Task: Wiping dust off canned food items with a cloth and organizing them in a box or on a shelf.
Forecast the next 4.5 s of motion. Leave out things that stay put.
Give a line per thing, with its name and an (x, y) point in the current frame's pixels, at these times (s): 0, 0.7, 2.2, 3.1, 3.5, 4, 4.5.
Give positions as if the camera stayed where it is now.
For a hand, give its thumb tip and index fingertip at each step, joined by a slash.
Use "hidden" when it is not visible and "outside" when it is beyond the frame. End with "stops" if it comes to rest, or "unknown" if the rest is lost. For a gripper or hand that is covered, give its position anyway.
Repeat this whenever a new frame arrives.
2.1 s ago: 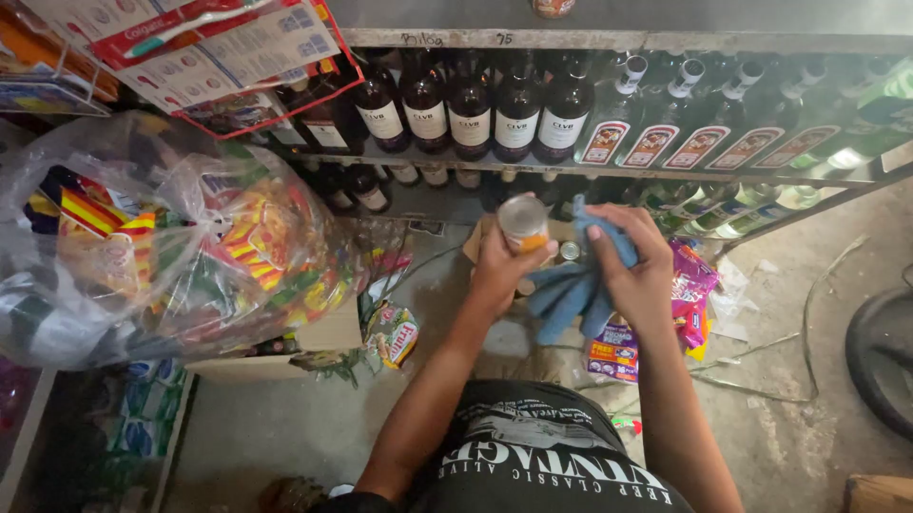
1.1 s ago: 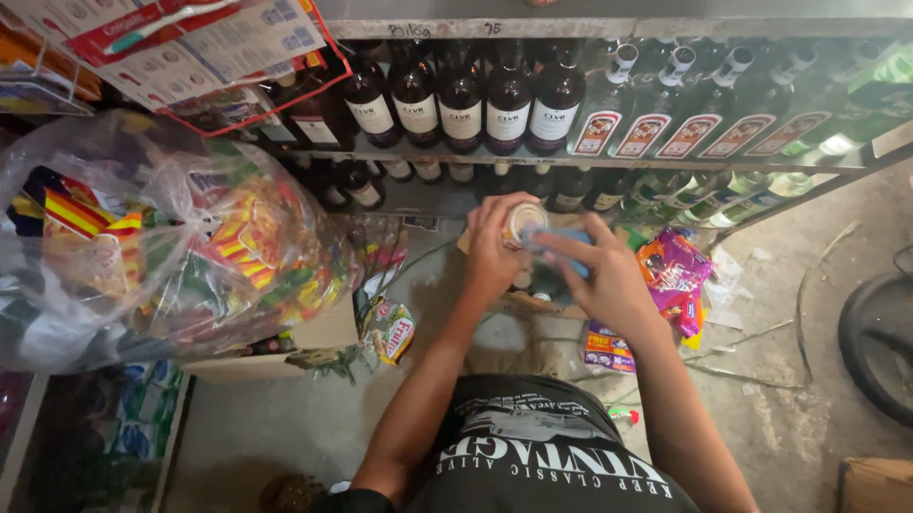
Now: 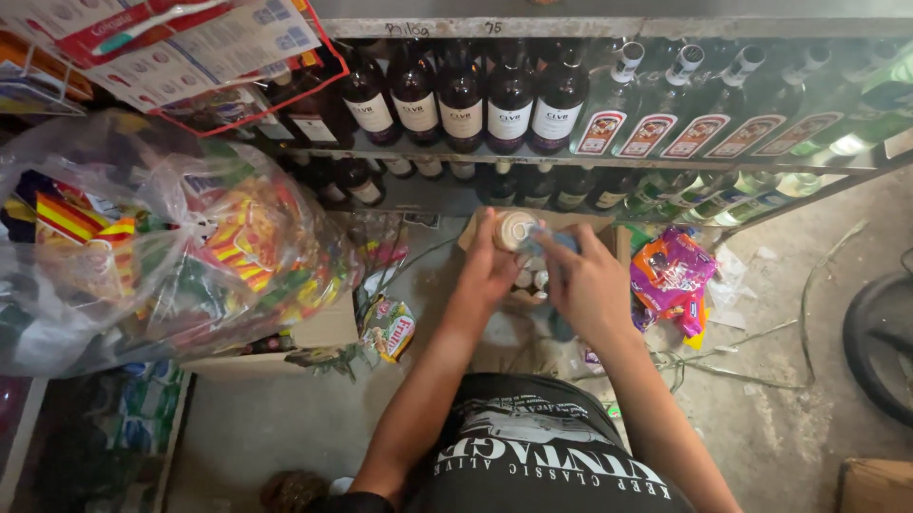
blue cloth: (556, 256) (554, 256) (603, 136) (645, 76) (632, 95) (625, 107) (574, 270)
yellow Argentina food can: (514, 231) (509, 233) outside outside outside outside hidden
left hand: (489, 211)/(520, 212) (491, 212)/(504, 213) outside outside outside (571, 25)/outside (529, 246)/(530, 228)
right hand: (550, 262)/(536, 233) (545, 248)/(549, 232) outside outside outside (657, 4)/outside (560, 242)/(560, 221)

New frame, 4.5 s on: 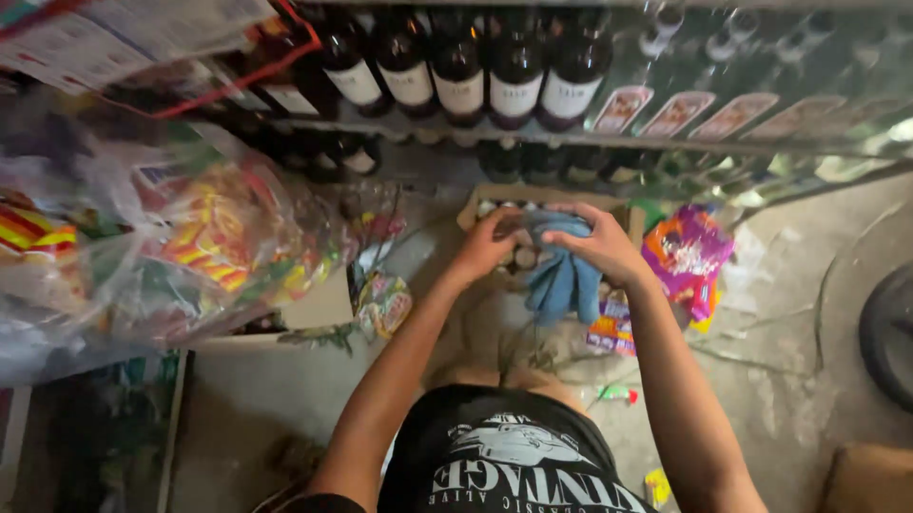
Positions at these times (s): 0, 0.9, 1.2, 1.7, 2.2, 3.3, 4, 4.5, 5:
blue cloth: (562, 268) (573, 296) (569, 297) (568, 299) (554, 272) (548, 248) (562, 290) (558, 296) (557, 276)
yellow Argentina food can: (520, 259) (520, 259) (520, 259) (524, 259) (524, 236) (520, 247) (524, 248) stops
left hand: (518, 233)/(520, 213) (516, 255)/(522, 243) (521, 253)/(521, 246) (517, 259)/(526, 245) (530, 245)/(525, 208) (500, 212)/(533, 210) (502, 219)/(530, 198) (497, 220)/(547, 220) (510, 219)/(535, 218)
right hand: (547, 238)/(550, 211) (549, 261)/(551, 251) (536, 262)/(537, 258) (543, 269)/(543, 248) (546, 246)/(542, 230) (538, 252)/(537, 236) (533, 309)/(531, 290) (545, 303)/(546, 283) (559, 241)/(562, 220)

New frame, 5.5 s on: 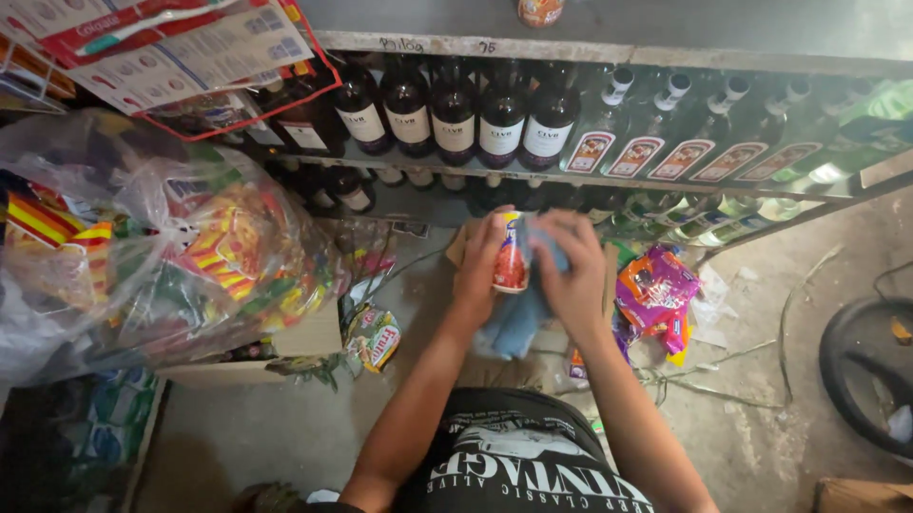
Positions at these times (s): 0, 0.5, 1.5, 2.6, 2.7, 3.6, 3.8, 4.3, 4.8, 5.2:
blue cloth: (522, 299) (525, 290) (526, 269) (518, 265) (512, 284) (524, 306) (541, 276) (529, 309) (531, 274) (532, 282)
yellow Argentina food can: (509, 252) (505, 251) (489, 243) (480, 240) (483, 230) (498, 236) (513, 240) (510, 247) stops
left hand: (493, 221)/(514, 210) (479, 222)/(503, 204) (473, 217)/(491, 199) (462, 220)/(497, 203) (466, 231)/(478, 212) (507, 237)/(500, 224) (528, 265)/(518, 215) (519, 272)/(518, 221) (518, 276)/(519, 226) (521, 274)/(518, 229)
right hand: (537, 246)/(536, 225) (525, 261)/(525, 239) (510, 287)/(508, 264) (512, 262)/(511, 245) (509, 269)/(510, 250) (536, 262)/(537, 249) (553, 240)/(558, 222) (549, 277)/(536, 260) (526, 276)/(527, 259) (531, 277)/(532, 264)

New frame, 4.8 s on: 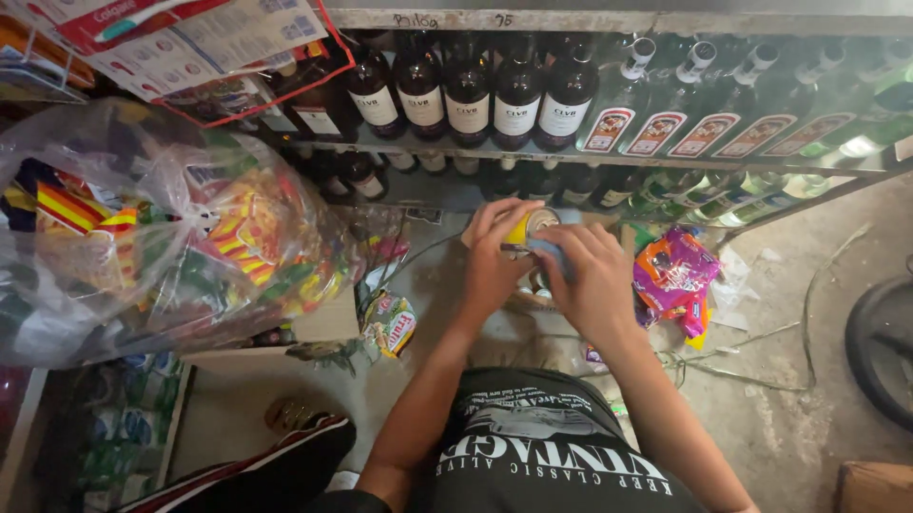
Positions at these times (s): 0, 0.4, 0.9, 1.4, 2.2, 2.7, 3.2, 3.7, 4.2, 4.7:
blue cloth: (549, 254) (550, 262) (556, 284) (551, 266) (543, 252) (554, 246) (546, 298) (566, 263) (568, 252) (563, 254)
yellow Argentina food can: (528, 229) (526, 232) (526, 240) (520, 244) (525, 247) (528, 247) (532, 249) (542, 254) (543, 252) (537, 245)
left hand: (535, 256)/(536, 204) (538, 254)/(534, 206) (539, 266)/(537, 213) (535, 266)/(529, 216) (531, 275)/(542, 219) (538, 276)/(542, 221) (539, 275)/(549, 220) (560, 279)/(560, 226) (557, 277)/(557, 224) (545, 269)/(551, 219)
right hand: (545, 256)/(545, 238) (550, 257)/(549, 243) (557, 234)/(559, 218) (558, 249)/(555, 234) (546, 261)/(548, 244) (556, 246)/(559, 224) (559, 251)/(557, 226) (569, 263)/(566, 243) (565, 250)/(571, 230) (566, 250)/(568, 229)

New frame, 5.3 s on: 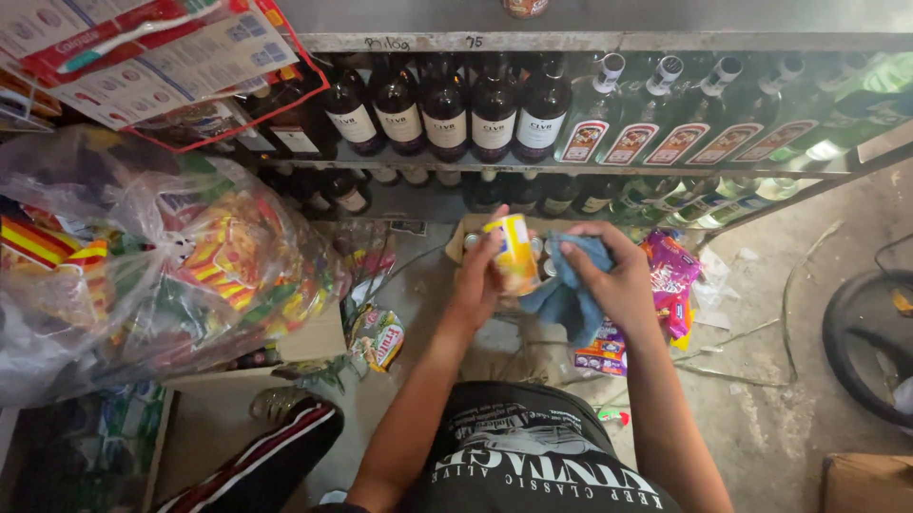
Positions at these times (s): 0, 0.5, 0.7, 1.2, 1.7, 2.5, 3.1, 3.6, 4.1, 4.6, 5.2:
blue cloth: (571, 289) (527, 293) (536, 287) (533, 300) (541, 296) (527, 265) (521, 283) (522, 287) (521, 285) (529, 270) (519, 263)
yellow Argentina food can: (512, 254) (501, 248) (515, 262) (521, 266) (499, 240) (506, 245) stops
left hand: (491, 235)/(507, 210) (477, 223)/(511, 232) (489, 231)/(517, 236) (512, 239)/(524, 226) (512, 248)/(482, 213) (516, 255)/(500, 221) (476, 226)/(503, 226) (476, 229)/(502, 227) (481, 232)/(507, 229) (511, 264)/(486, 222) (506, 274)/(491, 220)
right hand: (565, 250)/(572, 236) (521, 300)/(504, 280) (541, 247)/(543, 228) (538, 268)/(539, 246) (543, 271)/(548, 256) (534, 267)/(530, 243) (527, 292)/(513, 266) (531, 295)/(515, 270) (534, 287)/(524, 269) (540, 278)/(531, 253) (521, 284)/(514, 263)

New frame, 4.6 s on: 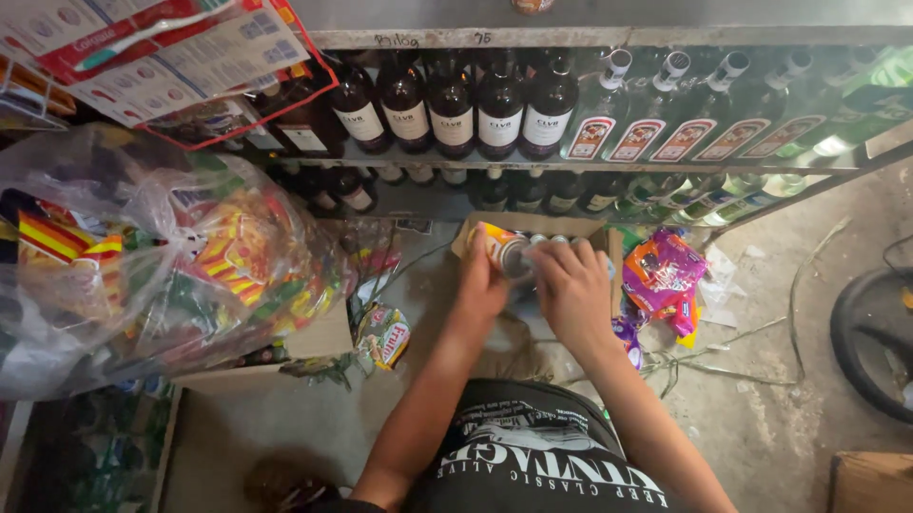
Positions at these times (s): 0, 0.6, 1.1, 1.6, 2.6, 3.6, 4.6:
blue cloth: (526, 271) (516, 264) (515, 276) (520, 294) (522, 267) (533, 273) (549, 282)
yellow Argentina food can: (504, 249) (505, 244) (508, 239) (504, 245) (516, 251) (506, 253) (488, 221)
left hand: (510, 264)/(484, 223) (504, 275)/(488, 221) (516, 265)/(493, 213) (520, 264)/(488, 218) (523, 258)/(531, 226) (521, 267)/(520, 230) (516, 245)/(486, 189)
right hand: (538, 278)/(528, 254) (519, 285)/(511, 264) (517, 288)/(512, 267) (529, 286)/(522, 271) (519, 279)/(514, 259) (529, 279)/(541, 240) (520, 273)/(526, 218)

